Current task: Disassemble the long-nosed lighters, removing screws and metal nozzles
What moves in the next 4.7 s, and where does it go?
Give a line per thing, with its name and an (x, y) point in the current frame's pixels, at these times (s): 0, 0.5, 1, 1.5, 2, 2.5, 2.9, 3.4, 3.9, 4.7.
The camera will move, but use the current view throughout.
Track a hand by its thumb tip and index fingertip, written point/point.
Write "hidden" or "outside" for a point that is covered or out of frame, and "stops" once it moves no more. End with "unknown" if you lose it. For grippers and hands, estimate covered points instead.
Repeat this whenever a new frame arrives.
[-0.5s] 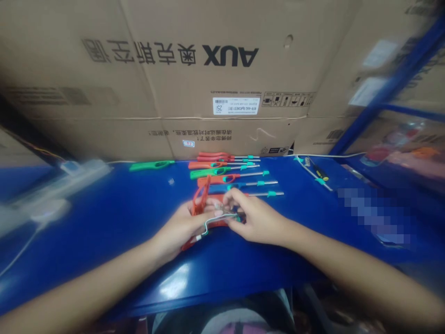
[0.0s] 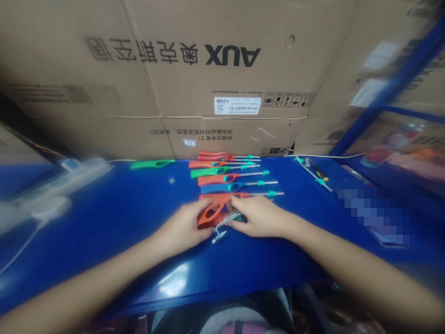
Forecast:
orange lighter casing: (210, 215) (214, 219) (218, 217) (221, 216) (220, 220) (221, 222) (216, 220) (141, 195) (146, 172) (151, 171)
orange long-nosed lighter: (217, 198) (217, 198) (217, 198) (217, 198) (217, 198) (217, 198) (217, 198) (221, 199) (221, 201) (225, 210)
metal nozzle with igniter wire: (230, 219) (263, 166) (297, 160) (296, 160) (296, 159) (296, 160) (306, 168) (306, 168) (306, 168) hidden
left hand: (213, 228)/(223, 205) (207, 229)/(216, 206) (206, 228)/(215, 210) (211, 223)/(225, 208) (215, 227)/(227, 210) (214, 230)/(226, 209) (202, 231)/(211, 221) (121, 206)/(131, 200) (143, 178)/(145, 173) (147, 174)/(142, 161)
right hand: (231, 224)/(235, 217) (264, 172)/(264, 171) (295, 166)/(303, 161) (293, 165)/(295, 163) (295, 167)/(295, 166) (298, 168)/(294, 165) (263, 175)/(260, 176) (242, 204)/(240, 204) (236, 208)/(239, 201) (235, 216)/(241, 203)

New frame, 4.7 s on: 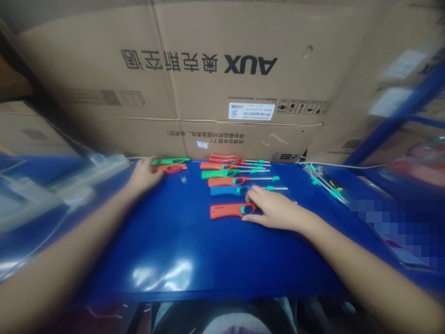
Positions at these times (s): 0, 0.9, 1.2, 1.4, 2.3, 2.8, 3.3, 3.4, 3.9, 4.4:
orange long-nosed lighter: (234, 211) (233, 219) (232, 223) (232, 225) (232, 224) (231, 225) (231, 221) (231, 219) (224, 208) (224, 218)
left hand: (162, 171)/(158, 159) (227, 223)/(230, 218) (227, 230)/(227, 224) (227, 231)/(226, 226) (229, 232)/(234, 222) (226, 233)/(224, 221) (228, 231)/(228, 222) (229, 228)/(229, 220) (222, 206)/(223, 200) (210, 191)/(208, 187)
right hand: (244, 218)/(250, 206) (242, 232)/(246, 217) (242, 239)/(247, 221) (243, 239)/(246, 222) (241, 239)/(246, 224) (240, 240)/(247, 225) (239, 235)/(248, 221) (238, 232)/(250, 217) (242, 207)/(247, 211) (245, 210)/(250, 215)

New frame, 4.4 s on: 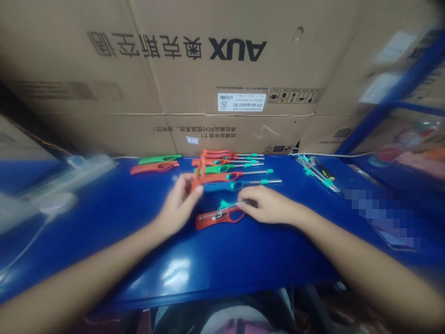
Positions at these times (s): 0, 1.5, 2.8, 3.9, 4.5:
orange long-nosed lighter: (217, 217) (214, 203) (212, 214) (222, 220) (227, 218)
metal nozzle with igniter wire: (235, 205) (234, 218) (232, 207) (304, 160) (314, 171)
left hand: (201, 189)/(199, 185) (227, 209)/(224, 204) (198, 215)/(212, 205) (215, 231)/(221, 218) (224, 227)/(232, 210)
right hand: (239, 206)/(244, 211) (231, 207)/(239, 208) (240, 201)/(234, 202) (307, 163)/(311, 154) (255, 175)/(250, 171)

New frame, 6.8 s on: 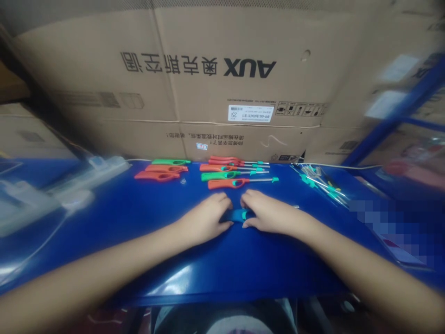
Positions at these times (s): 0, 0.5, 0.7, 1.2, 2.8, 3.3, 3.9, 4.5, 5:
blue long-nosed lighter: (237, 215) (238, 216) (237, 217) (237, 216) (230, 208) (228, 219) (226, 208) (221, 206) (219, 197)
metal nozzle with igniter wire: hidden hidden hidden hidden (243, 202) (241, 201) (245, 198) (249, 192) (236, 214)
left hand: (228, 223)/(230, 215) (227, 221)/(234, 212) (227, 221)/(232, 214) (229, 222)/(233, 213) (226, 200)/(229, 189) (208, 188)/(208, 186) (232, 213)/(231, 203) (216, 204)/(221, 194) (237, 208)/(233, 204)
right hand: (246, 227)/(245, 213) (244, 229)/(242, 213) (241, 229)/(243, 214) (238, 227)/(241, 215) (243, 202)/(247, 211) (246, 201)/(253, 210) (245, 201)/(246, 202) (255, 192)/(255, 200) (232, 221)/(238, 209)

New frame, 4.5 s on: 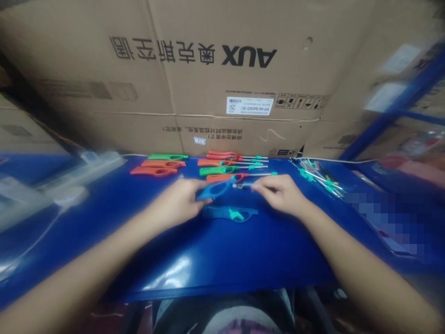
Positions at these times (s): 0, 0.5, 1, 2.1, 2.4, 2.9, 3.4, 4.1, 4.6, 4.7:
blue long-nosed lighter: (220, 200) (218, 191) (222, 199) (232, 210) (233, 210) (230, 214) (228, 213) (234, 213) stops
metal nozzle with igniter wire: (249, 186) (235, 207) (236, 213) (308, 165) (309, 164) (314, 168) (320, 174) hidden hidden hidden
left hand: (215, 198)/(220, 189) (237, 202)/(232, 198) (223, 212)/(224, 198) (229, 224)/(230, 200) (227, 223)/(229, 201) (223, 220)/(229, 206) (218, 219)/(227, 206) (228, 221)/(235, 207) (230, 218)/(238, 203) (230, 218)/(238, 204)
right hand: (254, 186)/(254, 194) (231, 215)/(237, 203) (236, 215)/(235, 212) (310, 167)/(318, 156) (312, 168)/(315, 156) (288, 166)/(281, 162) (255, 184)/(246, 175) stops

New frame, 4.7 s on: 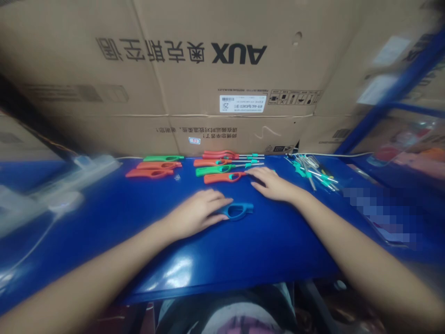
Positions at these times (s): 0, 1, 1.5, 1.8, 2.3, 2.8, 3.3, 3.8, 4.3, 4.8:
blue long-nosed lighter: (232, 212) (172, 190) (151, 182) (147, 182) (140, 182) stops
orange long-nosed lighter: (225, 177) (226, 183) (226, 185) (228, 199) (230, 207) (233, 212) (234, 215) (235, 219) (230, 219) (228, 203)
right hand: (252, 183)/(243, 174) (256, 184)/(251, 185) (253, 187)/(247, 186) (253, 200)/(247, 193) (236, 219)/(239, 202) (241, 224)/(245, 209) (241, 231)/(248, 214) (243, 234)/(249, 217) (237, 227)/(244, 216) (236, 211)/(239, 193)

